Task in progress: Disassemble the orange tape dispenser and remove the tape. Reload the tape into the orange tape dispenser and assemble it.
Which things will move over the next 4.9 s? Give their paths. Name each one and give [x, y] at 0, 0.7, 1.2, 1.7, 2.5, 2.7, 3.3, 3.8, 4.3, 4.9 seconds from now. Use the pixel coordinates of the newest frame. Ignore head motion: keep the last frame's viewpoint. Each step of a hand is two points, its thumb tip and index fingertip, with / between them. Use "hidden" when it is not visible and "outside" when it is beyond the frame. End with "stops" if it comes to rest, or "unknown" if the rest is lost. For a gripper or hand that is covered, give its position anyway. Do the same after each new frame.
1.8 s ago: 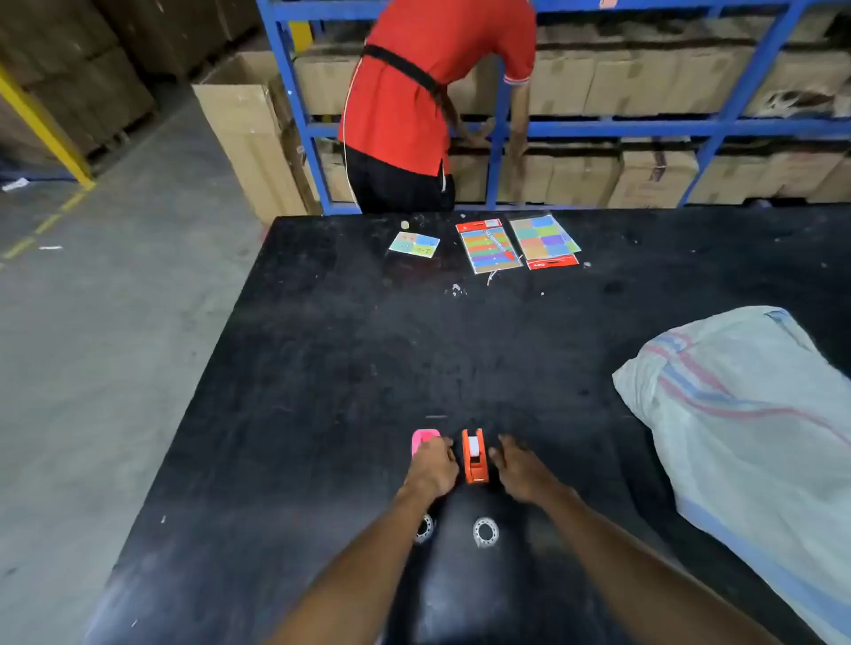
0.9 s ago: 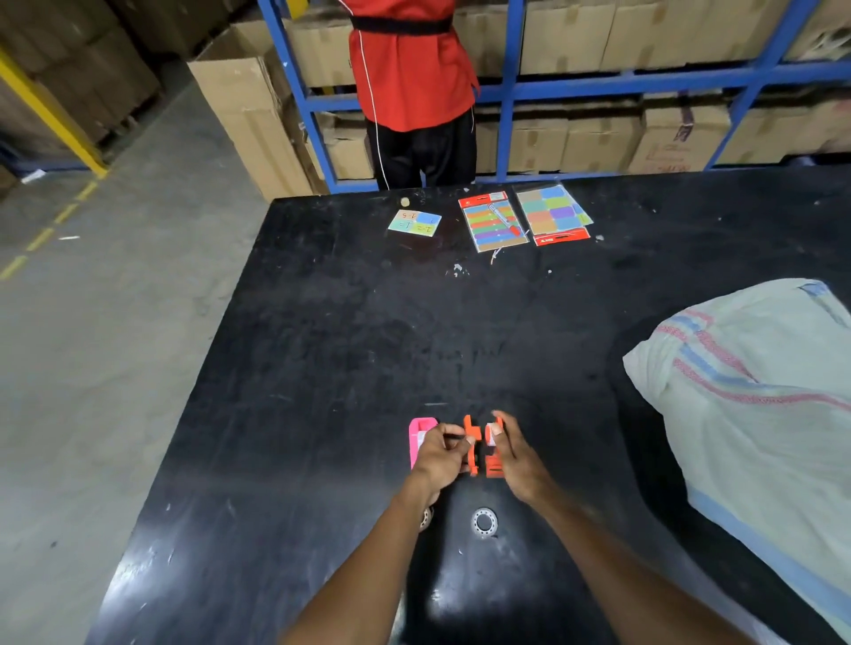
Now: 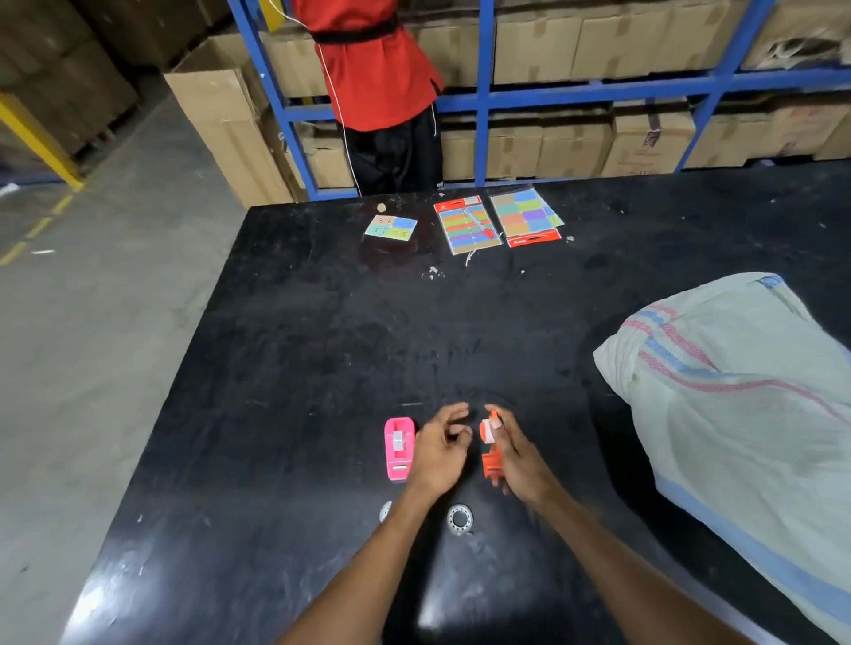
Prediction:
orange tape dispenser body: [493, 452] [526, 458] [514, 493] [474, 515] [474, 492] [483, 470] [500, 453] [482, 459] [456, 462] [445, 451]
orange dispenser side plate: [434, 439] [433, 452] [433, 452] [433, 452] [433, 452] [429, 471] [455, 455] [455, 461] [439, 461] [428, 449]
small clear tape roll: [487, 431] [483, 492] [486, 500] stops
small clear tape roll: [460, 519] [461, 519] [461, 519] [451, 504] [466, 470] [480, 445] [496, 435] [474, 435] [452, 437] [440, 426]
left hand: [465, 431]/[469, 409] [485, 500]/[487, 481] [466, 549]/[461, 499] [466, 535]/[460, 509] [466, 449]/[467, 464] [446, 432]/[442, 434] [462, 463]/[459, 432] [466, 458]/[462, 426] [440, 446]/[443, 424] [424, 430]/[442, 423]
right hand: [493, 422]/[483, 409] [529, 427]/[520, 417] [516, 470]/[499, 451] [470, 498]/[455, 470] [470, 462]/[455, 440] [487, 447]/[478, 431] [506, 434]/[494, 415] [482, 438]/[469, 427] [458, 437]/[442, 422] [449, 425]/[437, 405]

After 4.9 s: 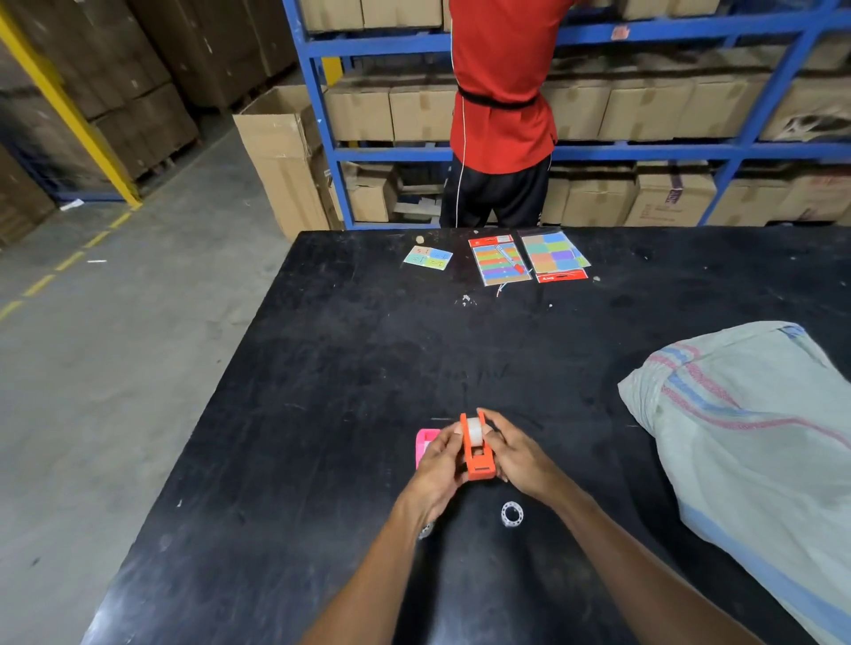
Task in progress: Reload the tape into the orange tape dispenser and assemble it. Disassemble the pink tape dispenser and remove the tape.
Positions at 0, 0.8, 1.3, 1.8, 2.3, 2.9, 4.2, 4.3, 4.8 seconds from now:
orange tape dispenser body: [480, 452] [471, 447] [463, 428] [466, 429] [483, 450] [489, 458] [491, 451] stops
orange dispenser side plate: [467, 446] [458, 437] [451, 424] [454, 425] [473, 445] [480, 455] [485, 445] stops
small clear tape roll: [475, 431] [468, 422] [460, 408] [464, 408] [483, 429] [488, 441] stops
left hand: [462, 431]/[478, 426] [470, 426]/[468, 420] [454, 415]/[463, 411] [452, 418]/[463, 409] [468, 429]/[476, 428] [480, 463]/[495, 450] [424, 491]/[413, 426] [431, 496]/[417, 429] [429, 479]/[418, 427]
right hand: [485, 428]/[474, 410] [477, 422]/[479, 430] [474, 463]/[481, 468] [475, 470]/[477, 472] [492, 452]/[489, 440] [495, 461]/[487, 464] [430, 456]/[430, 435] [427, 458]/[427, 437] [431, 453]/[431, 449]

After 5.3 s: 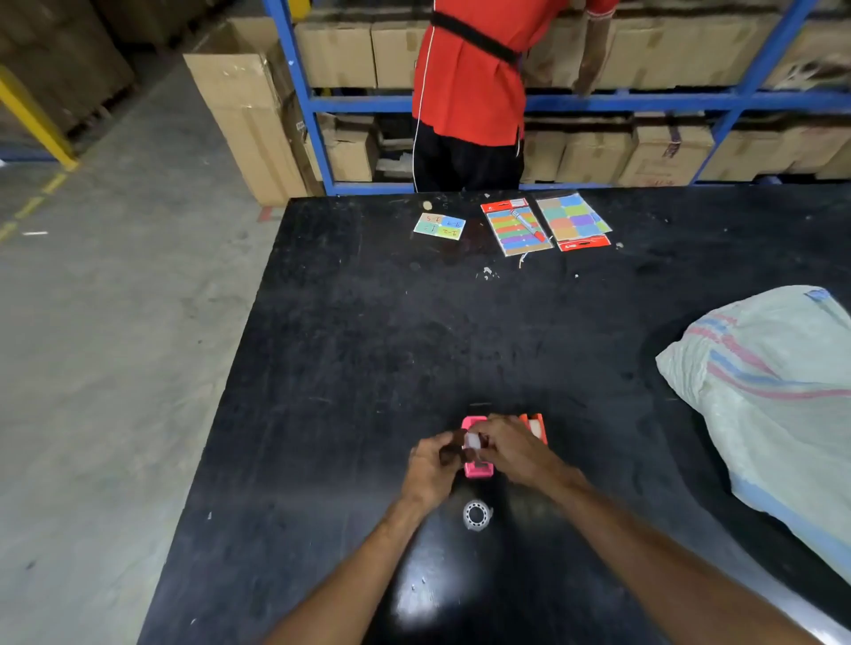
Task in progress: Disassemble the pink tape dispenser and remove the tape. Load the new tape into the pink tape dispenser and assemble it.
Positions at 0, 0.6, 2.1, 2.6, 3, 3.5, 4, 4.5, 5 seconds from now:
small clear tape roll: [473, 442] [498, 476] [512, 538] stops
small clear tape roll: [476, 515] [476, 515] [476, 481] [467, 478] [471, 480] [474, 473] [485, 441] stops
small clear tape spindle: hidden [480, 481] [460, 486] [458, 481] [462, 485] [465, 477] hidden hidden hidden
left hand: [460, 458]/[472, 447] [473, 481]/[477, 474] [460, 487]/[462, 480] [462, 485]/[463, 475] [466, 490]/[467, 477] [469, 485]/[469, 473] [467, 463]/[468, 449] [462, 454]/[468, 416] [460, 450]/[466, 422]
right hand: [465, 451]/[477, 449] [502, 494]/[506, 482] [492, 482]/[483, 470] [477, 498]/[468, 469] [474, 501]/[472, 471] [474, 494]/[476, 466] [488, 455]/[483, 431] [481, 449]/[478, 428] [483, 446]/[480, 427]

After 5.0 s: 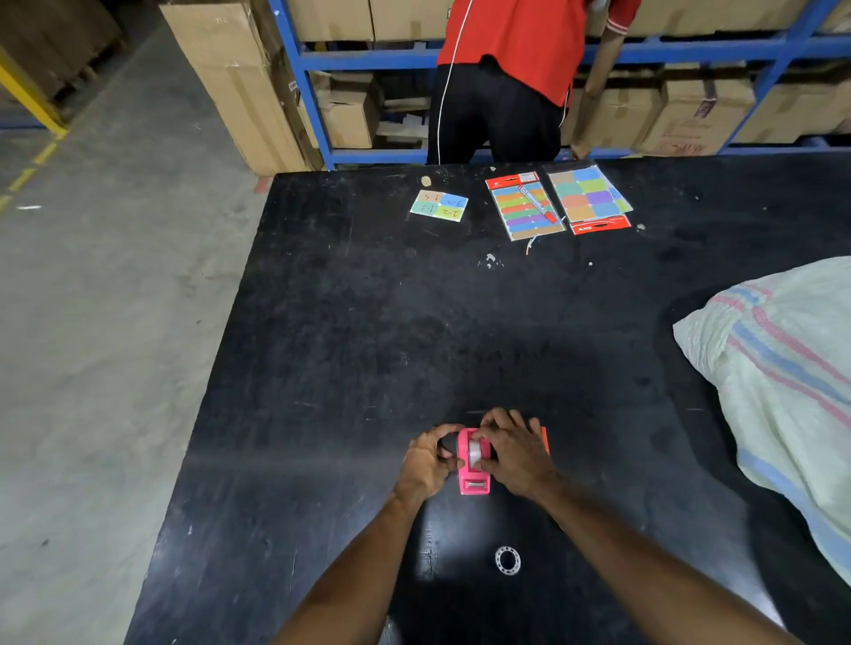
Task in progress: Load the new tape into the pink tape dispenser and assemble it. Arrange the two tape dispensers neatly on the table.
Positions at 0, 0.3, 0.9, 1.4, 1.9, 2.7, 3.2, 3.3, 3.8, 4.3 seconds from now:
small clear tape roll: [570, 523] [570, 523] [570, 523] [570, 523] [570, 523] [569, 541] [569, 552] [567, 567] [449, 485] [429, 455]
small clear tape roll: [508, 560] [508, 560] [508, 560] [508, 560] [508, 560] [508, 560] [507, 569] [500, 574] [397, 478] [398, 457]
left hand: [453, 464]/[461, 432] [457, 465]/[460, 433] [442, 452]/[465, 441] [453, 473]/[467, 436] [450, 468]/[463, 434] [451, 483]/[455, 474] [508, 587]/[519, 561] [498, 587]/[510, 566] [397, 495]/[398, 476] [391, 469]/[396, 447]
right hand: [477, 463]/[475, 439] [473, 440]/[474, 436] [478, 483]/[482, 491] [482, 509]/[486, 516] [484, 515]/[479, 505] [538, 525]/[543, 534] [578, 573]/[562, 537] [572, 579]/[556, 544] [457, 508]/[456, 487] [442, 459]/[436, 448]

